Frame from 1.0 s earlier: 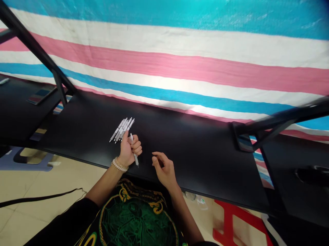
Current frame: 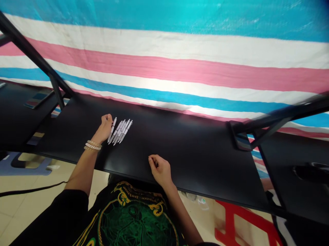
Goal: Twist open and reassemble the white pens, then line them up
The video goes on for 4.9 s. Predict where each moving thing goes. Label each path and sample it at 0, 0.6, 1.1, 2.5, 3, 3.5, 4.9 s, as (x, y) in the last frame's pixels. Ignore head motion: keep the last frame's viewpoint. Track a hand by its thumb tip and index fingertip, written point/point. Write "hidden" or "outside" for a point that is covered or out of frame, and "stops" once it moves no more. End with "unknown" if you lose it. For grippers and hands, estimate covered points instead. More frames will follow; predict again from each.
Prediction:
bunch of white pens: (121, 132) (121, 131) (139, 139) (153, 142) stops
left hand: (109, 115)/(110, 116) (117, 132)/(117, 129) (135, 142)/(136, 136) (156, 161)/(162, 148) stops
right hand: (151, 158)/(149, 158) (149, 158)/(148, 158) (146, 144)/(146, 141) (250, 144)/(257, 145) (243, 143)/(250, 143) unknown

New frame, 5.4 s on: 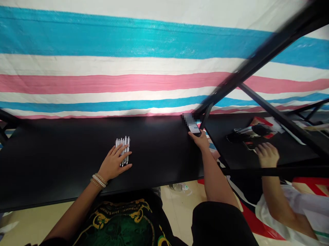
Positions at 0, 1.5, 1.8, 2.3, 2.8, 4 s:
smartphone: (192, 124) (178, 140) (177, 139) (168, 148) stops
right hand: (190, 134)/(200, 130) (172, 147)/(185, 140) (170, 144)/(186, 137) (164, 152)/(176, 144) (179, 149)/(175, 143) (178, 150)/(173, 146)

